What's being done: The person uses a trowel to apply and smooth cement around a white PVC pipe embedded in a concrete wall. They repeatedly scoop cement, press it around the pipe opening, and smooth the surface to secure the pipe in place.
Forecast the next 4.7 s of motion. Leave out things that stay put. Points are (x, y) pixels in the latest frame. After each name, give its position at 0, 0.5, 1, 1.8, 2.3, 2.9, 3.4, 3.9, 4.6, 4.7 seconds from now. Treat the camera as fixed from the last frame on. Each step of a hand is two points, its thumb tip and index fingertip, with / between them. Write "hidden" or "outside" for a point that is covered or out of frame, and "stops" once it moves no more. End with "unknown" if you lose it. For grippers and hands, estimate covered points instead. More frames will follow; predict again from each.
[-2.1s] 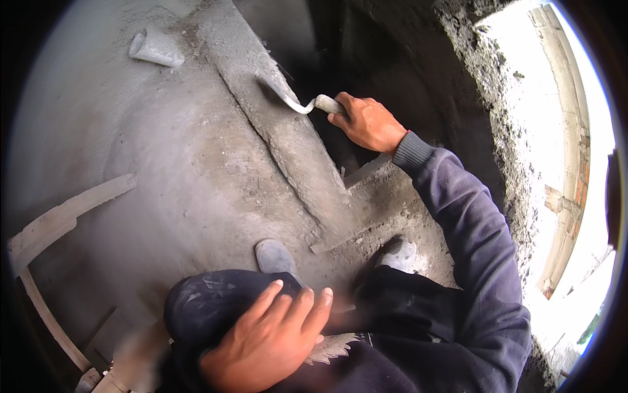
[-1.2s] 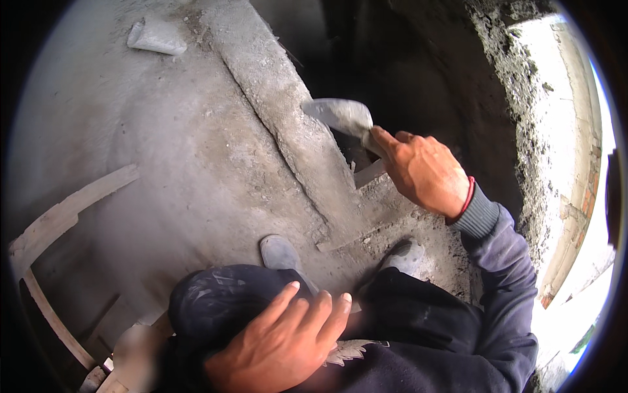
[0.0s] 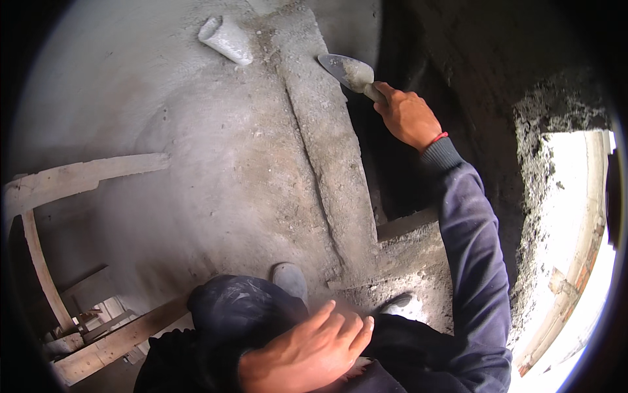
metal trowel with wooden handle: (367, 87) (361, 94) (392, 121) (371, 132) (377, 123) (372, 96) hidden (357, 31) (328, 49) (332, 39)
left hand: (356, 357)/(366, 319) (341, 358)/(350, 319) (336, 365)/(345, 325) (331, 361)/(351, 325) (328, 360)/(344, 327) (334, 301)/(338, 282) (351, 201)/(352, 205) (316, 184)/(311, 165) (256, 281)/(253, 259) (263, 292)/(258, 264)
right hand: (380, 104)/(379, 87) (378, 122)/(384, 106) (393, 153)/(406, 141) (380, 142)/(387, 151) (388, 132)/(394, 144) (379, 110)/(385, 132) unknown

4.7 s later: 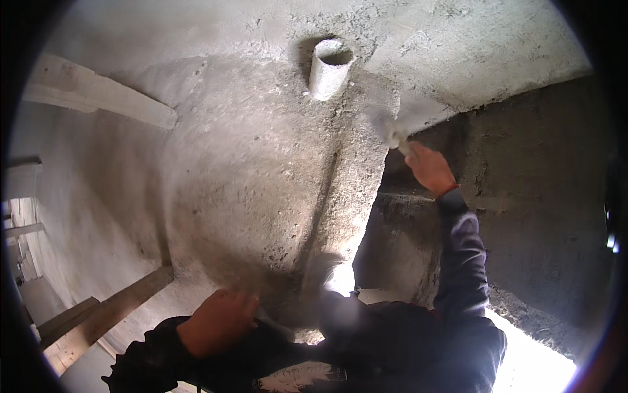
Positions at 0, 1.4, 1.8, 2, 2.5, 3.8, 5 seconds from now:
metal trowel with wooden handle: (398, 141) (411, 118) (420, 121) (417, 100) (411, 102) (388, 108) (420, 131)
left hand: (253, 326)/(253, 300) (238, 310)/(237, 282) (246, 311)/(245, 281) (166, 289)/(184, 271) outside outside (363, 235)/(359, 231)
right hand: (409, 157)/(411, 146) (422, 142)/(415, 123) (426, 141)/(423, 126) (428, 121)/(430, 109) (430, 109)/(422, 100) (410, 113)/(409, 110) (419, 141)/(419, 136)

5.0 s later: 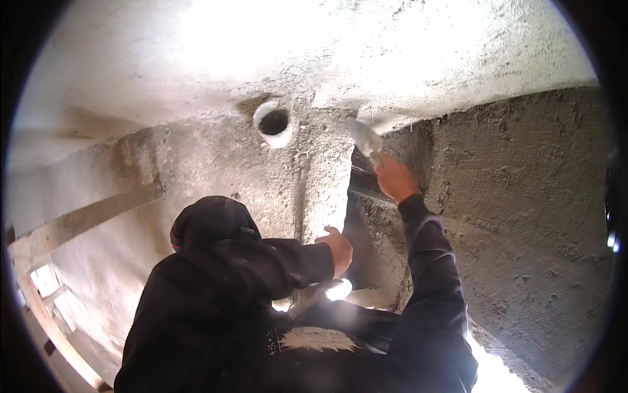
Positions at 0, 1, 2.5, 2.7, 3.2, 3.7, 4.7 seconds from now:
metal trowel with wooden handle: (374, 154) (344, 161) (350, 154) (342, 151) (341, 158) (343, 148) (322, 165)
left hand: (331, 264)/(328, 261) (315, 262)/(314, 258) (317, 279)/(311, 275) (320, 284)/(314, 282) (318, 281)/(314, 278) (320, 285)/(315, 281) (314, 293)/(307, 282)
right hand: (373, 167)/(375, 157) (348, 174)/(350, 163) (344, 170)/(343, 166) (335, 172)/(344, 160) (336, 177)/(343, 162) (337, 168)/(342, 158) (327, 184)/(332, 168)

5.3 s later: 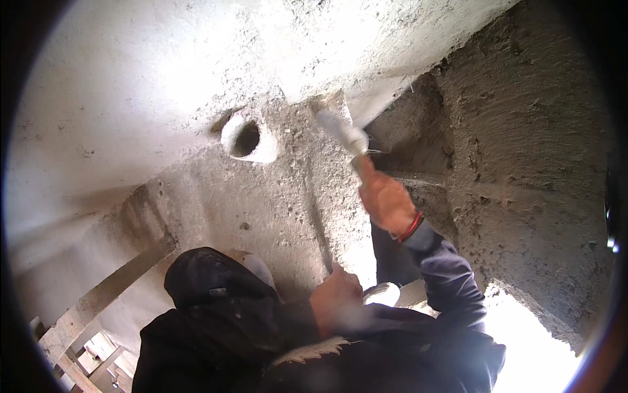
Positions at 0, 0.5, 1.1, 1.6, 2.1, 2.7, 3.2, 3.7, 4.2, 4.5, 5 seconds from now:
metal trowel with wooden handle: (358, 151) (363, 182) (332, 207) (324, 186) (332, 188) (337, 162) (331, 196) (315, 214) (313, 224) (335, 146) (321, 162)
left hand: (348, 302)/(345, 299) (350, 296)/(345, 293) (358, 296)/(351, 294) (355, 296)/(349, 294) (353, 299)/(347, 296) (350, 303)/(344, 300) (351, 305)/(344, 304) (370, 318)/(362, 320) (366, 321)/(359, 324) (361, 314)/(356, 314) (354, 314)/(347, 317)
right hand: (362, 189)/(361, 167) (375, 207)/(377, 190) (347, 222)/(344, 203) (339, 216)/(332, 187) (347, 225)/(337, 188) (342, 208)/(342, 173) (341, 231)/(339, 203) (308, 243)/(313, 233) (322, 247)/(321, 229) (335, 183)/(341, 170) (332, 190)/(334, 174)

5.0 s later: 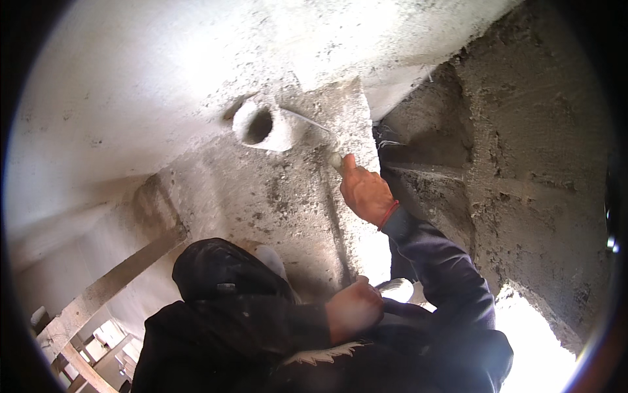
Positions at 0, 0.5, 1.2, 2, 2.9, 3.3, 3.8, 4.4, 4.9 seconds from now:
metal trowel with wooden handle: (335, 150) (340, 142) (341, 129) (338, 110) (345, 121) (353, 130) (349, 148) (346, 116) (349, 145)
left hand: (364, 309)/(357, 312) (360, 307)/(355, 306) (360, 302)/(357, 302) (360, 298)/(358, 297) (359, 294)/(357, 293) (356, 296)/(355, 295) (359, 294)/(351, 293) (364, 287)/(359, 281) (376, 268)/(371, 263)
right hand: (346, 180)/(348, 164) (351, 168)/(350, 153) (359, 154)/(352, 140) (361, 140)/(354, 124) (366, 151)/(358, 134) (372, 159)/(369, 146) (361, 177)/(363, 163) (352, 163)/(358, 130) (350, 177)/(356, 170)

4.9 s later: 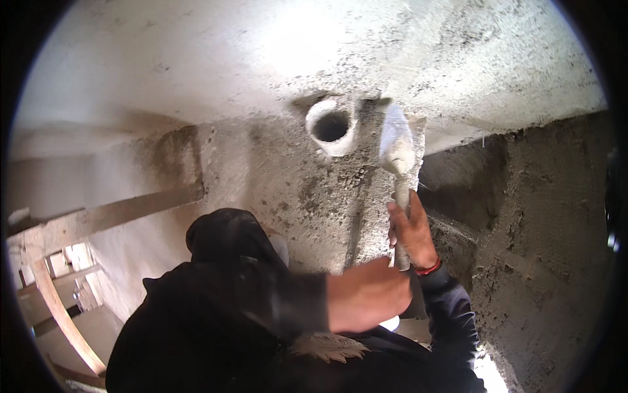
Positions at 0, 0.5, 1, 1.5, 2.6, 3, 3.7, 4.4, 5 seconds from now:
metal trowel with wooden handle: (401, 177) (414, 204) (394, 244) (392, 244) (372, 198) (306, 181) (302, 183) (288, 181) (288, 175)
left hand: (390, 294)/(387, 288) (363, 138)/(339, 128) (346, 113)/(333, 109) (306, 133)/(299, 132) (343, 109)/(332, 96) (369, 113)/(358, 94) (354, 107)/(339, 91) (347, 119)/(324, 122) (343, 122)/(319, 122)
right hand: (393, 206)/(398, 201) (406, 228)/(406, 226) (385, 264)/(384, 258) (384, 263)/(382, 258) (378, 202)/(366, 206) (311, 190)/(311, 197) (305, 189)/(304, 198) (292, 185)/(292, 192) (284, 193)/(293, 200)

